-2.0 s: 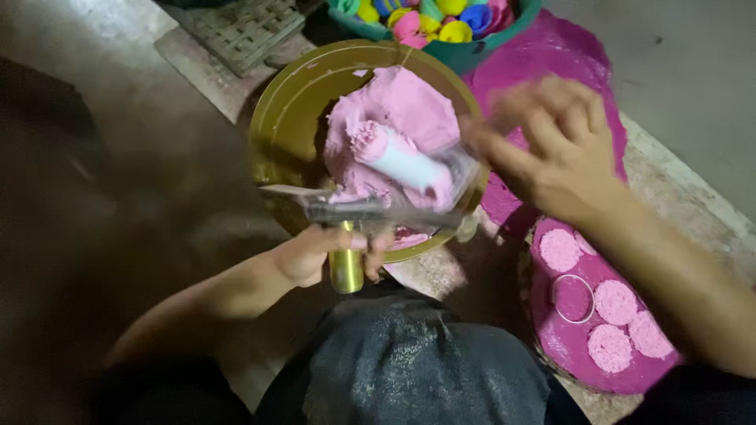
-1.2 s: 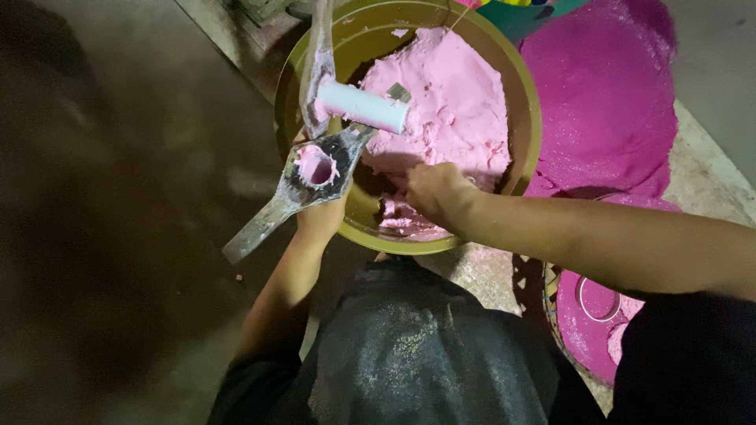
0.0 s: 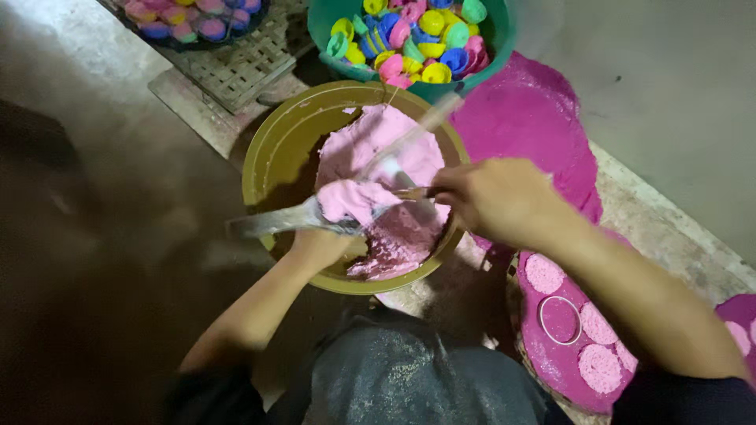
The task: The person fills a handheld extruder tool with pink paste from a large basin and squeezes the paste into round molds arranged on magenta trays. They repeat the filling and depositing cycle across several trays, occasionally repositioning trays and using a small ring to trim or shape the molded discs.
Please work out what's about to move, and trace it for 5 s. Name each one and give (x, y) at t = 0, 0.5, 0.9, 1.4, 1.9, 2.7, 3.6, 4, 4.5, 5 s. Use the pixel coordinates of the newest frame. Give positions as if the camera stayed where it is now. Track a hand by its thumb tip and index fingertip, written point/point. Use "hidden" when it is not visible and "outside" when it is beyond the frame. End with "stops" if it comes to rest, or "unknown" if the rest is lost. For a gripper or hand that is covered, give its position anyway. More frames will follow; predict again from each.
handheld extruder press: (348, 207) (359, 210) (345, 175) (364, 163) (379, 203) (333, 193) (367, 215) (334, 182) (321, 167) (440, 238)
flat spatula: (411, 194) (460, 216) (394, 201) (408, 203) (414, 204) (424, 206) (467, 233) (358, 190) (371, 205) (382, 227)
left hand: (369, 232)/(362, 195) (367, 217)/(371, 197) (356, 176)/(340, 144) (371, 167)/(356, 126) (389, 208)/(395, 172) (346, 201)/(355, 191) (370, 223)/(370, 172) (345, 187)/(331, 147) (338, 165)/(315, 138) (421, 284)/(442, 263)
right hand: (445, 205)/(437, 194) (394, 228)/(389, 212) (402, 214)/(391, 181) (421, 220)/(413, 191) (426, 219)/(426, 214) (466, 230)/(458, 218) (405, 236)/(406, 224) (399, 231)/(385, 196) (393, 226)/(370, 198) (523, 233)/(472, 171)

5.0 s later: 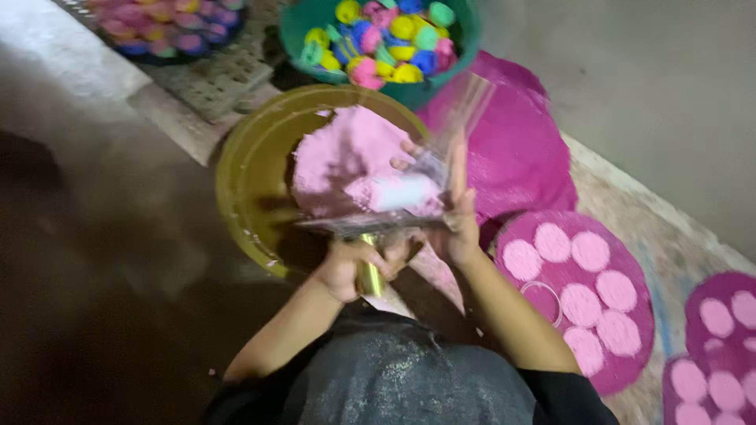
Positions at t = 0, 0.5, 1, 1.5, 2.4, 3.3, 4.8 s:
handheld extruder press: (396, 213) (525, 367) (647, 337) (655, 328) (613, 295) (611, 281) outside
flat spatula: (355, 217) (368, 236) stops
small ring mold: (540, 305) (540, 305) (540, 305) (540, 305) (540, 305) (540, 305) (564, 357)
left hand: (383, 259)/(402, 239) (499, 346)/(503, 323) (626, 342)/(622, 336) (594, 244)/(619, 239) (561, 219)/(572, 221) (573, 200)/(586, 206) (556, 383)/(594, 328)
right hand: (462, 196)/(422, 150) (588, 422)/(601, 407) outside/(632, 375) (719, 380)/(642, 381) (653, 327)/(634, 379) (638, 318)/(624, 354) outside

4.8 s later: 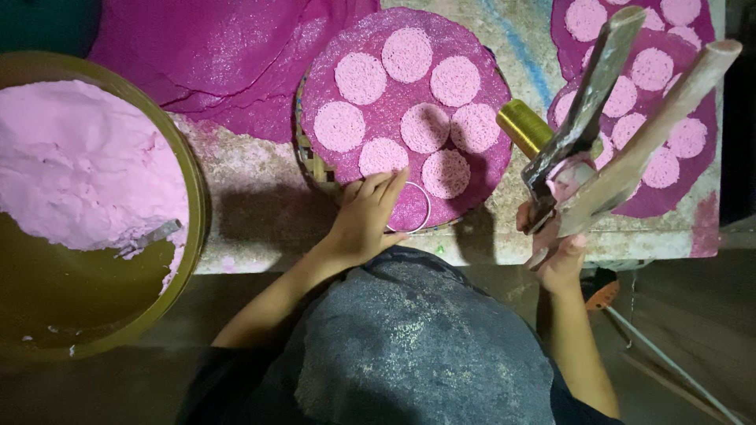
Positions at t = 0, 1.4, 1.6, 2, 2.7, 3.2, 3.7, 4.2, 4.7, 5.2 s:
handheld extruder press: (579, 171) (373, 144) (370, 149) (370, 131) (365, 129) (368, 129) (499, 115) (265, 17) (234, 53) (234, 53)
small ring mold: (405, 208) (353, 186) (353, 186) (353, 186) (353, 186) (353, 186) (358, 179) (275, 210) (271, 218) (271, 218)
left hand: (408, 238)/(406, 165) (206, 121)/(246, 129) (210, 126)/(249, 136) (214, 99)/(251, 116) (225, 88)/(257, 105) (271, 100)/(304, 110) (375, 209)/(334, 152) (291, 228)/(231, 188) (320, 204)/(313, 169) (334, 189)/(317, 151)
right hand: (583, 245)/(542, 193) (398, 166)/(423, 188) (388, 174)/(417, 195) (388, 163)/(410, 159) (388, 153)/(406, 162) (401, 168)/(409, 171) (518, 178)/(483, 181) (252, 65)/(287, 37) (295, 63)/(291, 39) (531, 168)/(534, 156)

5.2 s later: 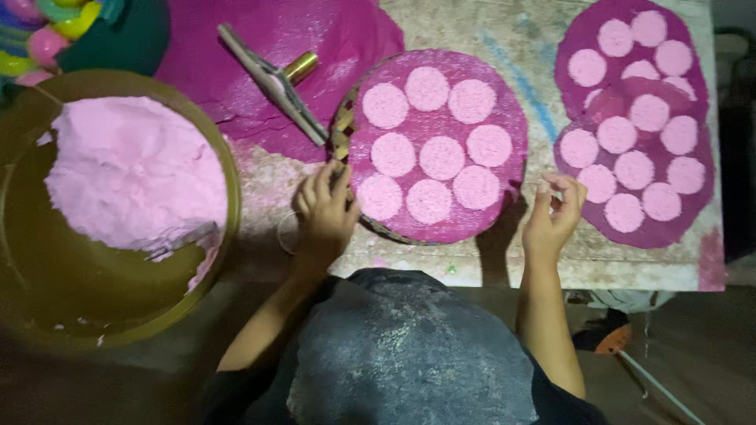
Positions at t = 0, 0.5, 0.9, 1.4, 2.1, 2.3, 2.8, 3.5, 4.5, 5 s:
handheld extruder press: (278, 85) (278, 85) (278, 85) (278, 85) (278, 85) (278, 85) (278, 85) (278, 85) (276, 67) (372, 23)
magenta mesh sheet with pink discs: (435, 148) (439, 151) (438, 150) (455, 145) (601, 42) (574, 55) (572, 55) (570, 59) (560, 57) (560, 57)
plain magenta mesh sheet: (272, 59) (272, 59) (272, 59) (272, 59) (272, 59) (272, 59) (272, 59) (272, 59) (272, 59) (234, 2)
left hand: (362, 200)/(348, 165) (361, 162)/(346, 137) (361, 162)/(353, 155) (388, 149)/(393, 125) outside outside (479, 62)/(480, 32) (365, 162)/(361, 138) (289, 143)/(269, 116) (300, 62)/(283, 33)
right hand: (543, 187)/(546, 176) (523, 115)/(530, 105) (528, 103)/(534, 100) (551, 90)/(551, 89) outside (694, 33)/(687, 36) (546, 112)/(550, 111) (557, 116)/(561, 114) (270, 115)/(278, 65) (360, 65)/(374, 27)

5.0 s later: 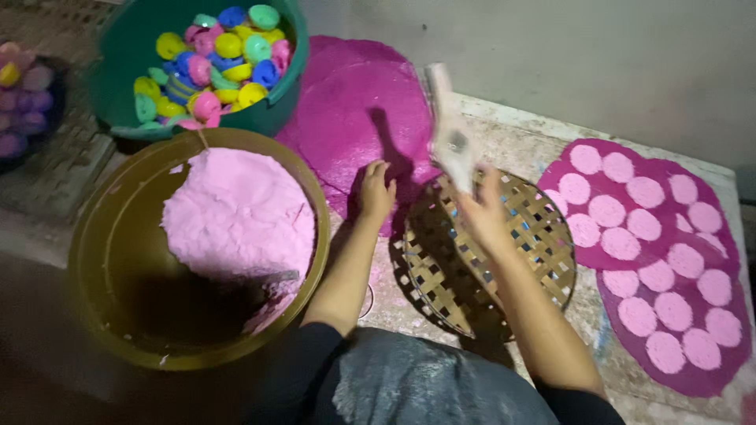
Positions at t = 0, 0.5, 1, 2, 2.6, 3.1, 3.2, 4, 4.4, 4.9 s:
handheld extruder press: (452, 148) (619, 288) (636, 305) (538, 287) (417, 418) (337, 372) (299, 336) (185, 279) (186, 283) (189, 275)
flat spatula: (269, 279) (269, 279) (269, 279) (269, 279) (269, 279) (269, 279) (269, 279) hidden hidden (292, 280)
small ring mold: (363, 299) (363, 299) (363, 299) (432, 293) (464, 275) stops
plain magenta mesh sheet: (360, 118) (395, 151) (484, 241) stops
left hand: (400, 170)/(394, 147) (451, 186)/(449, 184) (534, 308)/(530, 303) (428, 286)/(421, 282) outside/(446, 422) (283, 376)/(293, 366) (251, 372)/(270, 354) (179, 291)/(168, 282) (165, 286)/(162, 279) (169, 286)/(147, 272)
right hand: (453, 184)/(469, 159) (615, 345)/(632, 329) (637, 368)/(656, 348) (574, 361)/(572, 326) outside/(520, 398) (386, 405)/(384, 376) (375, 378)/(380, 344) (253, 271)/(256, 264) (301, 246)/(304, 239) (323, 280)/(289, 282)

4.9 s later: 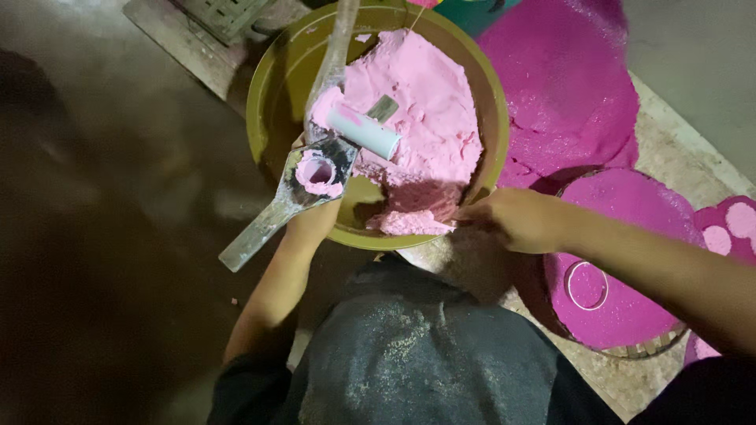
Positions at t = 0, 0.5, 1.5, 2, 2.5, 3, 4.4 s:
handheld extruder press: (321, 159) (376, 166) (352, 146) (360, 161) (323, 121) (328, 102) (713, 404)
flat spatula: (449, 216) (441, 201) (415, 149) (412, 162) (378, 130) (393, 142) (445, 234)
left hand: (346, 167)/(333, 144) (375, 192)/(383, 138) (372, 165)/(371, 146) (367, 166)/(367, 115) (344, 129)/(319, 98) (354, 127)/(319, 50) (660, 403)/(685, 381)
right hand: (488, 232)/(448, 217) (450, 182)/(450, 170) (493, 175)/(465, 150) (468, 184)/(462, 167) (440, 179)/(415, 125) (417, 167)/(399, 132) outside

